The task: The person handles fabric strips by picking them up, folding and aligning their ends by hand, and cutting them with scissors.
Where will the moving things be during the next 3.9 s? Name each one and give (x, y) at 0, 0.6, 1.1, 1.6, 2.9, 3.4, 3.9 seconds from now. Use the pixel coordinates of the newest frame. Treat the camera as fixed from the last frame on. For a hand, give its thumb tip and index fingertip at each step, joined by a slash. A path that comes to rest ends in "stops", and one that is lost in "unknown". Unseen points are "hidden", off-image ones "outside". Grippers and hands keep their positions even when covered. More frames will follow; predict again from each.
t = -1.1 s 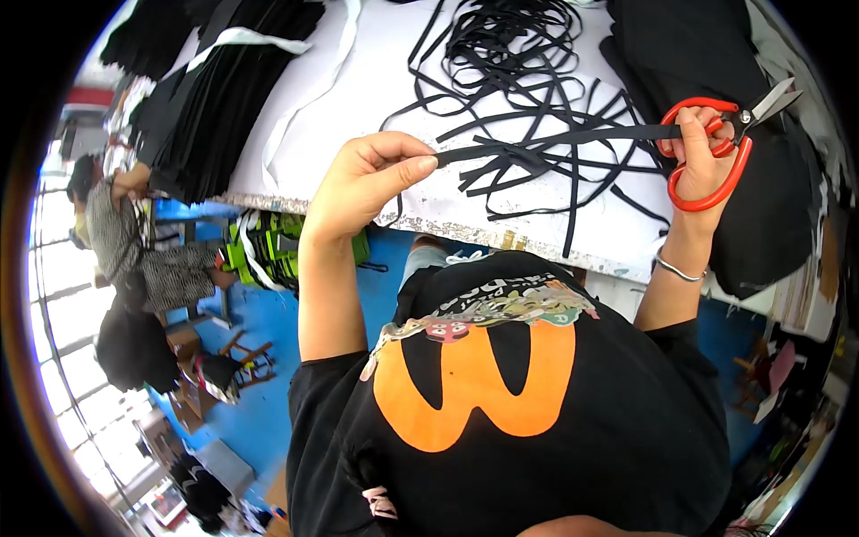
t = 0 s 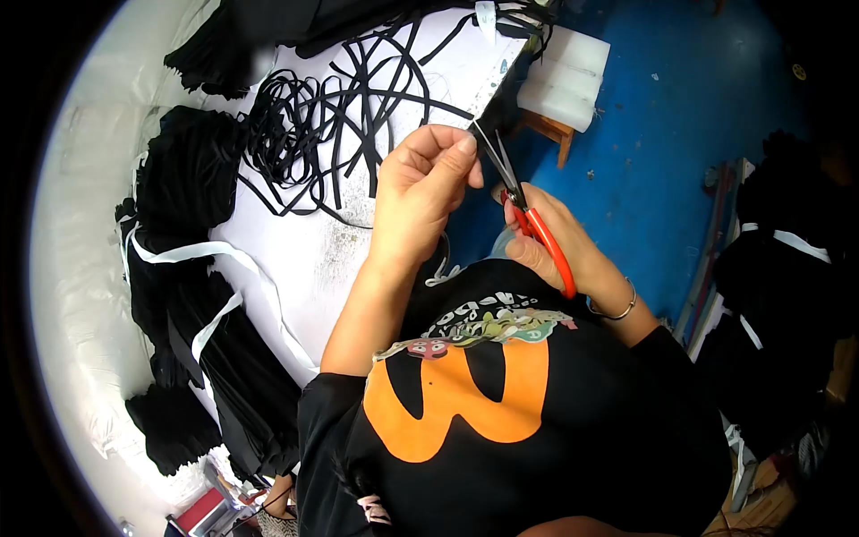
red-handled scissors: (525, 215) (511, 218) (520, 215) (465, 101) (523, 134) (432, 77) (419, 103)
long black fabric strip: (475, 137) (469, 150) (463, 143) (341, 131) (449, 86) (344, 101) (348, 108)
left hand: (465, 139)/(472, 144) (461, 153)/(467, 156) (454, 141)/(467, 142) (334, 134)/(338, 122) (438, 88)/(450, 80) (341, 104)/(342, 97) (359, 95)/(352, 89)
right hand: (494, 255)/(523, 222) (485, 263)/(513, 225) (491, 235)/(514, 223) (448, 125)/(488, 120) (496, 159)/(525, 160) (428, 108)/(448, 90) (413, 149)/(424, 114)

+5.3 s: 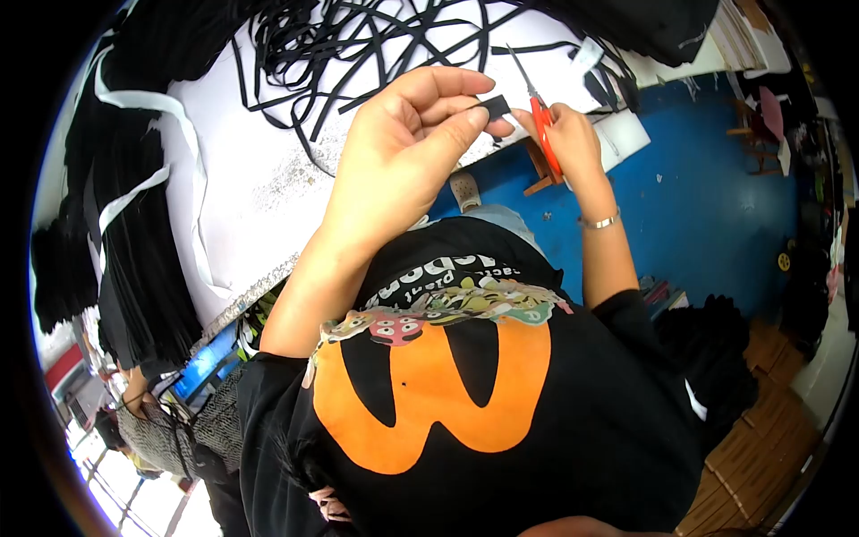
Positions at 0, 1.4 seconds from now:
red-handled scissors: (540, 114) (463, 88)
long black fabric strip: (493, 107) (255, 156)
left hand: (488, 112)/(490, 85) (143, 247)/(125, 223)
right hand: (515, 116)/(551, 133) (622, 71)/(607, 84)

